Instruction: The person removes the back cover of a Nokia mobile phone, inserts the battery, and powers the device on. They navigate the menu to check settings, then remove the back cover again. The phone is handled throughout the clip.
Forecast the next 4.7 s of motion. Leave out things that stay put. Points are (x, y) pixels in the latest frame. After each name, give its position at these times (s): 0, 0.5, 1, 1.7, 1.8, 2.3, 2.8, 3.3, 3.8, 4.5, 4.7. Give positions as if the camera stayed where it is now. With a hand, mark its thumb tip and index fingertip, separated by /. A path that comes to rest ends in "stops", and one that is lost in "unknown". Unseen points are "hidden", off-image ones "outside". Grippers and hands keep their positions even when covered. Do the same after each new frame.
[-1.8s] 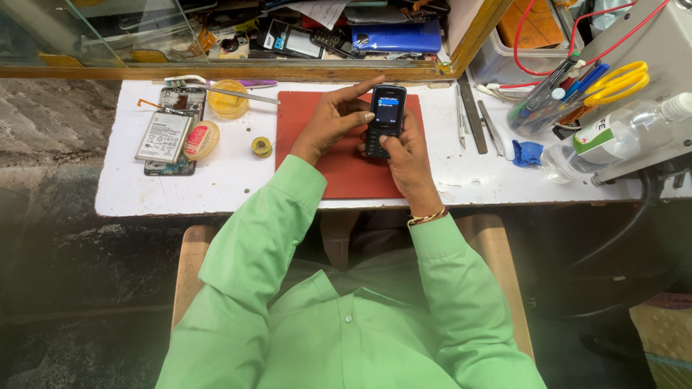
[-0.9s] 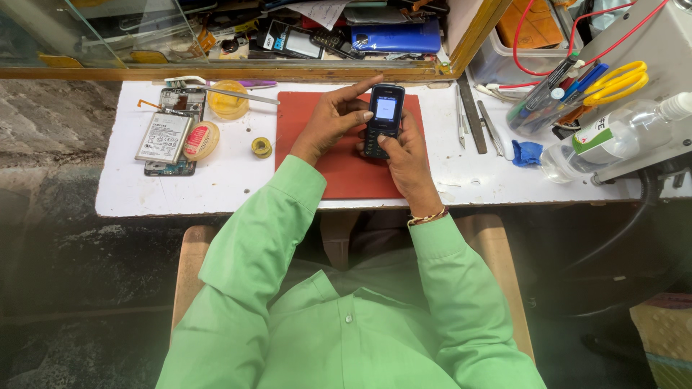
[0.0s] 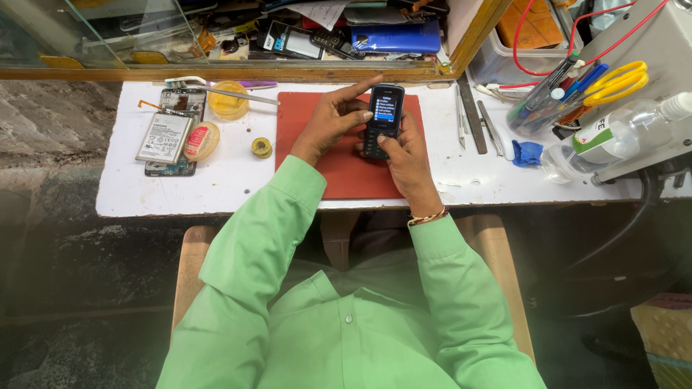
Nokia keypad mobile phone: (383, 121) (382, 121) (381, 120) (382, 121) (382, 120) (397, 112) (385, 106) (369, 112) (362, 116) (350, 123) (348, 119)
dark blue phone back cover: hidden hidden hidden hidden hidden hidden (389, 106) (374, 112) (366, 116) (354, 119) (353, 114)
left hand: (372, 117)/(378, 76) (371, 115)/(377, 74) (370, 114)/(377, 74) (372, 117)/(379, 76) (371, 117)/(379, 75) (358, 94)/(360, 51) (375, 118)/(378, 69) (370, 111)/(367, 65) (372, 127)/(348, 68) (344, 104)/(351, 79) (348, 109)/(349, 83)
right hand: (381, 137)/(382, 111) (395, 139)/(382, 105) (394, 139)/(381, 108) (393, 139)/(381, 106) (393, 140)/(381, 106) (395, 127)/(413, 96) (382, 133)/(403, 96) (375, 150)/(380, 105) (376, 157)/(375, 111) (352, 160)/(357, 121) (351, 164)/(356, 121)

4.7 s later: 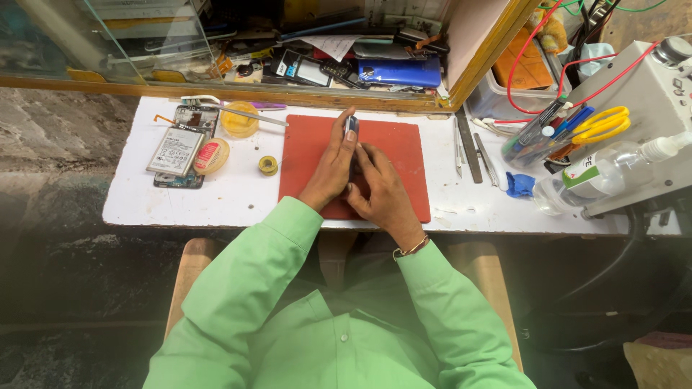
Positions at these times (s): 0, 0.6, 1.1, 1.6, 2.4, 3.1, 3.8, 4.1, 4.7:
dark blue phone back cover: (356, 138) (356, 132) (355, 145) (352, 143) (362, 142) (358, 141) (361, 144) (391, 132) (423, 144)
left hand: (351, 133)/(353, 109) (358, 137)/(351, 109) (362, 137)/(349, 104) (354, 123)/(347, 98) (364, 152)/(345, 114) (357, 142)/(348, 116) (360, 144)/(349, 120) (361, 160)/(369, 126) (337, 119)/(365, 132)
right hand: (351, 186)/(359, 145) (354, 190)/(362, 143) (360, 188)/(367, 147) (358, 180)/(358, 144) (368, 174)/(369, 145) (371, 178)/(365, 140) (373, 177)/(368, 137) (416, 151)/(411, 127) (426, 147)/(438, 130)

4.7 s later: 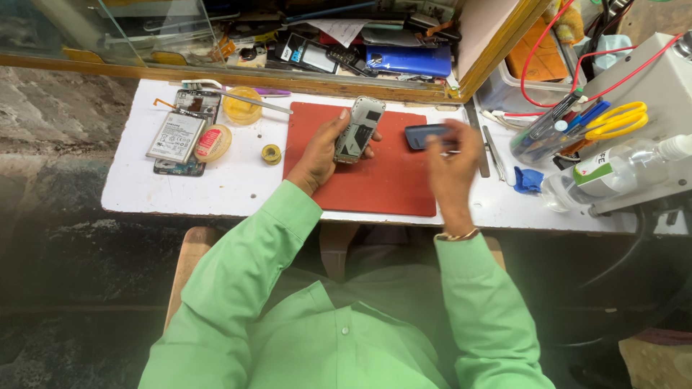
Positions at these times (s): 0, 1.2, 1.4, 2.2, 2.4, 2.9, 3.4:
Nokia keypad mobile phone: (359, 130) (364, 135) (364, 134) (369, 137) (370, 136) (369, 135) (345, 115)
left hand: (343, 108)/(370, 122) (350, 123)/(369, 131) (348, 121)/(369, 131) (355, 130)/(369, 128) (357, 130)/(369, 128) (358, 130)/(369, 125) (329, 98)/(354, 109)
right hand: (432, 139)/(445, 122) (367, 143)/(369, 126) (368, 143)/(369, 127) (366, 144)/(367, 134) (367, 140)/(366, 132) (366, 142)/(366, 130) (355, 146)/(356, 134)

